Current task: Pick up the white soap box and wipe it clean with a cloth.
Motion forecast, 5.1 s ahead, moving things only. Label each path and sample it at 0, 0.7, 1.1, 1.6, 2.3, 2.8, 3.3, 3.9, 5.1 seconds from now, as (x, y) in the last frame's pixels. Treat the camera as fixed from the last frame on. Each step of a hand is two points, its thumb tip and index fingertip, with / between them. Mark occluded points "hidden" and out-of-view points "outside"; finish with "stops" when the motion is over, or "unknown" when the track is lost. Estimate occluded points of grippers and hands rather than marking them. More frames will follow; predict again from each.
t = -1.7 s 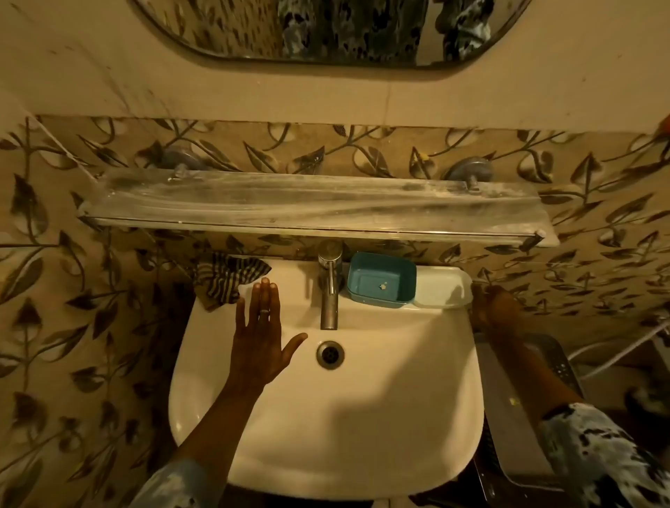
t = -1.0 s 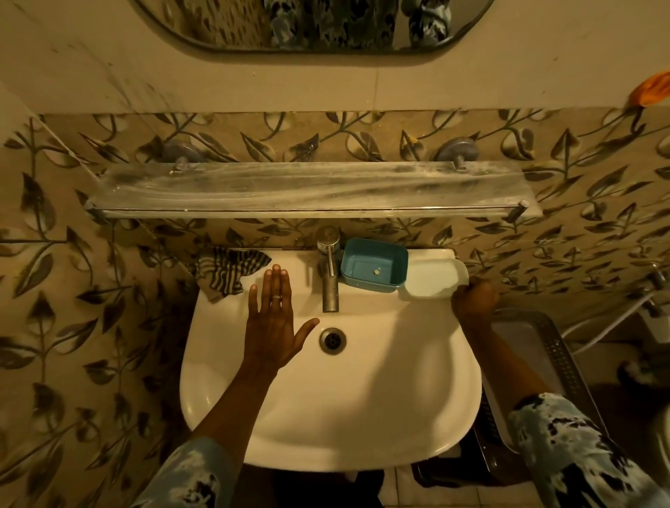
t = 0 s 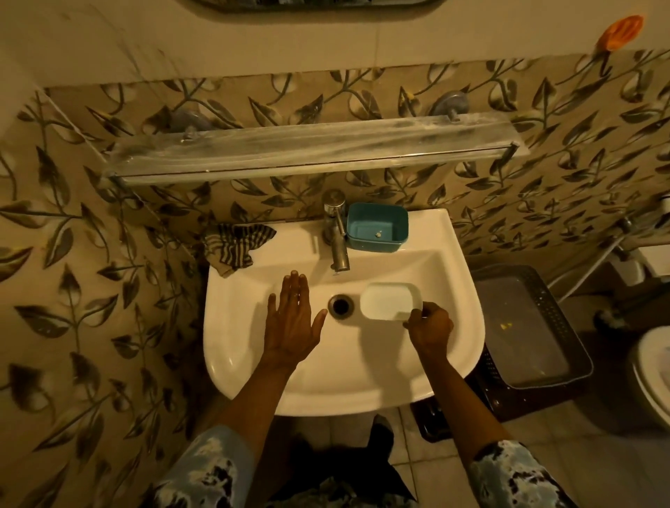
white soap box: (390, 302) (369, 309) (370, 306) (369, 287) (385, 293) (379, 305) (357, 308) (333, 307) (352, 293)
striped cloth: (238, 245) (238, 245) (238, 245) (238, 245) (238, 245) (238, 245) (244, 234) (250, 240) (343, 265)
left hand: (321, 309)/(299, 276) (312, 322)/(302, 305) (304, 324)/(294, 310) (306, 322)/(296, 307) (311, 319)/(303, 305) (284, 298)/(278, 282) (248, 251)/(238, 242) (252, 234)/(241, 239) (343, 271)/(349, 253)
right hand: (418, 313)/(412, 314) (390, 315)/(397, 304) (383, 313)/(389, 306) (374, 305)/(385, 286) (391, 298)/(405, 289) (398, 298)/(409, 297) (378, 300)/(385, 295) (357, 300)/(357, 298) (370, 246)/(339, 256)

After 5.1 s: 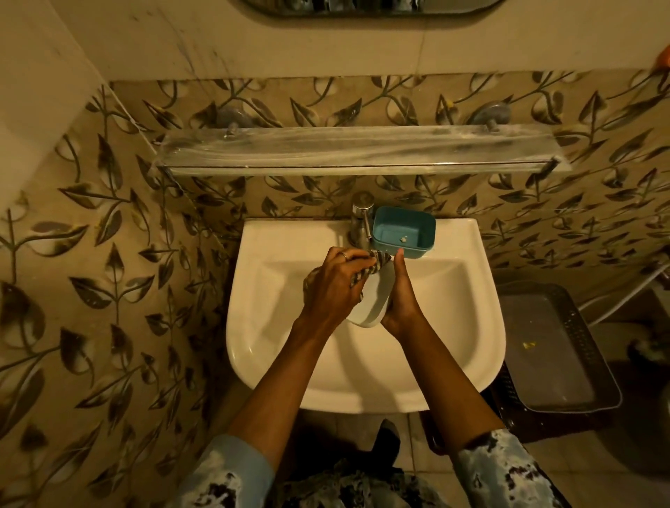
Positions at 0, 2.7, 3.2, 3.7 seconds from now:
white soap box: (373, 295) hidden hidden (412, 259)
striped cloth: (366, 267) (394, 272) (393, 288) (371, 253)
left hand: (366, 273)/(373, 256) (404, 275)/(391, 252) (405, 257)/(418, 246) (364, 218)/(375, 221)

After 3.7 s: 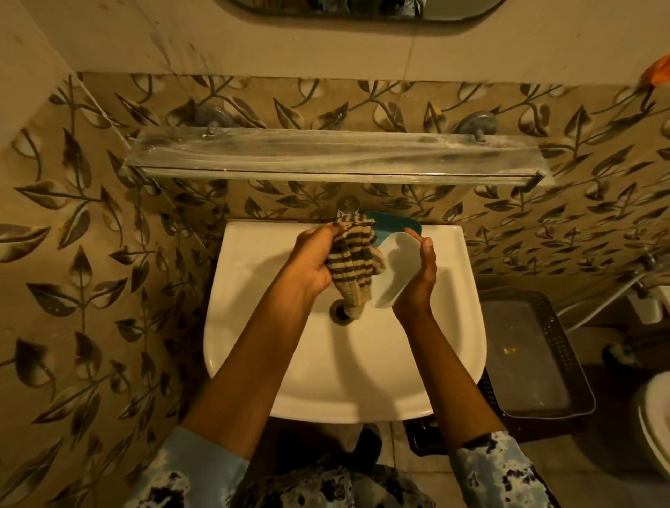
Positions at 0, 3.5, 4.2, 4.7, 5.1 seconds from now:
white soap box: (396, 269) (407, 257) (400, 267) (380, 289) (382, 258)
striped cloth: (354, 263) (375, 291) (383, 291) (382, 257) (396, 282)
left hand: (348, 226)/(359, 229) (373, 287)/(369, 265) (369, 309)/(382, 281) (375, 266)/(387, 244) (388, 300)/(404, 271)
right hand: (415, 238)/(400, 234) (427, 252)/(423, 241) (425, 256)/(413, 234) (401, 265)/(379, 249) (404, 259)/(382, 243)

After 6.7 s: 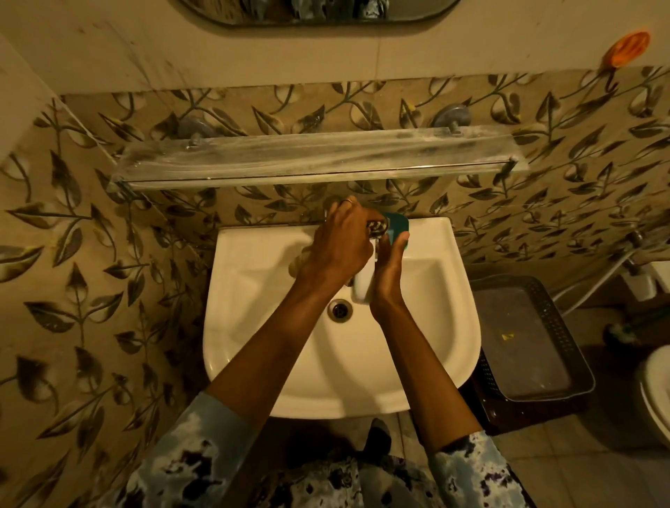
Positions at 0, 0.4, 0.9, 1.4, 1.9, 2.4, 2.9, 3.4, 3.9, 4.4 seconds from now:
white soap box: (366, 272) (371, 303) (383, 260) (384, 258) (372, 268) (369, 288) (358, 297) (355, 295) (331, 284) (311, 249)
striped cloth: (375, 228) (378, 257) (374, 280) (353, 283) (331, 309) (291, 282) (289, 293) (272, 226) (278, 233) (256, 237)
left hand: (361, 234)/(375, 210) (375, 268)/(381, 245) (364, 289)/(378, 274) (339, 283)/(352, 265) (331, 267)/(338, 246) (279, 256)/(282, 236) (277, 268)/(280, 251) (268, 231)/(276, 218) (278, 237)/(276, 219) (291, 276)/(300, 264)
right hand: (403, 227)/(376, 229) (397, 243)/(373, 240) (389, 235)/(368, 243) (402, 235)/(380, 235) (387, 231)/(354, 233) (373, 246)/(353, 256) (354, 272)/(359, 266) (349, 271)/(358, 265) (332, 263)/(339, 253) (319, 236)/(327, 218)

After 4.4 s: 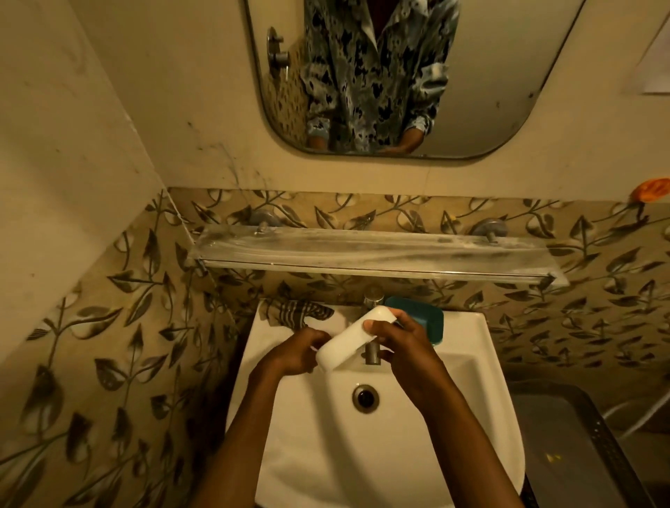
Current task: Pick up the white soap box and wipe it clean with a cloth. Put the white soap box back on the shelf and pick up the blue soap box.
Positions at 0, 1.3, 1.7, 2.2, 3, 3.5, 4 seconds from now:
white soap box: (354, 338) (314, 219) (295, 223) (290, 232) stops
left hand: (327, 360)/(336, 347) (289, 197)/(292, 213) (259, 214)/(264, 226) (255, 220)/(258, 224) (331, 332)/(328, 357) (311, 337)/(308, 342) (311, 329)/(289, 309)
right hand: (364, 328)/(371, 310) (341, 191)/(336, 210) (327, 208)/(329, 222) (322, 221)/(324, 228) (433, 330)/(428, 339) (435, 350)/(436, 361) (438, 327)/(439, 336)

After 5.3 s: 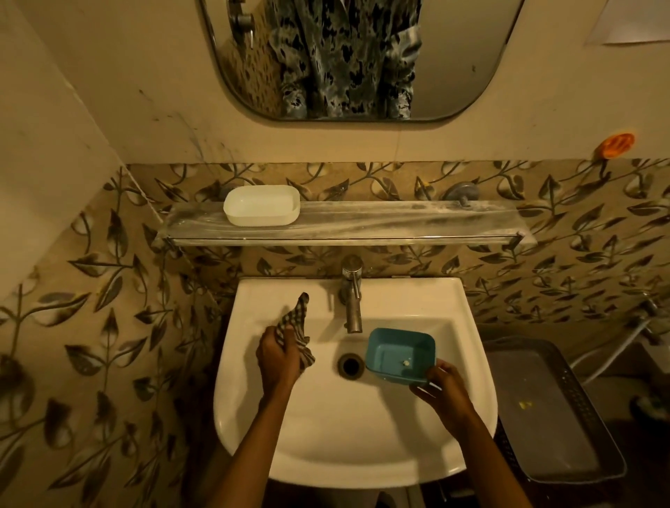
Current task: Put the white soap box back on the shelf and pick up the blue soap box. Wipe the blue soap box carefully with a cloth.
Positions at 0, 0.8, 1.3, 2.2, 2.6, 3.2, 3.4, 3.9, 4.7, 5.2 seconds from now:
striped cloth: (296, 332) (368, 423) (370, 412) (312, 399) (325, 380) (308, 394) (289, 402) (327, 412) (387, 427) (411, 418)
blue soap box: (400, 356) (374, 375) (354, 372) (382, 389) (386, 397) (384, 381) (384, 368) (392, 372) (396, 360) (401, 352)
left hand: (287, 326)/(289, 331) (360, 368)/(346, 368) (378, 366)/(380, 366) (359, 409)/(368, 380) (368, 418)/(382, 391) (365, 377)/(360, 376) (348, 398)/(348, 389) (367, 402)/(374, 378) (392, 394)/(386, 390) (420, 388)/(423, 386)
right hand: (425, 371)/(428, 362) (381, 388)/(393, 363) (375, 376)/(374, 350) (395, 369)/(390, 361) (385, 368)/(381, 361) (380, 370)/(382, 345) (386, 361)/(390, 333) (386, 347)/(391, 337) (403, 348)/(403, 329) (417, 344)/(414, 329)

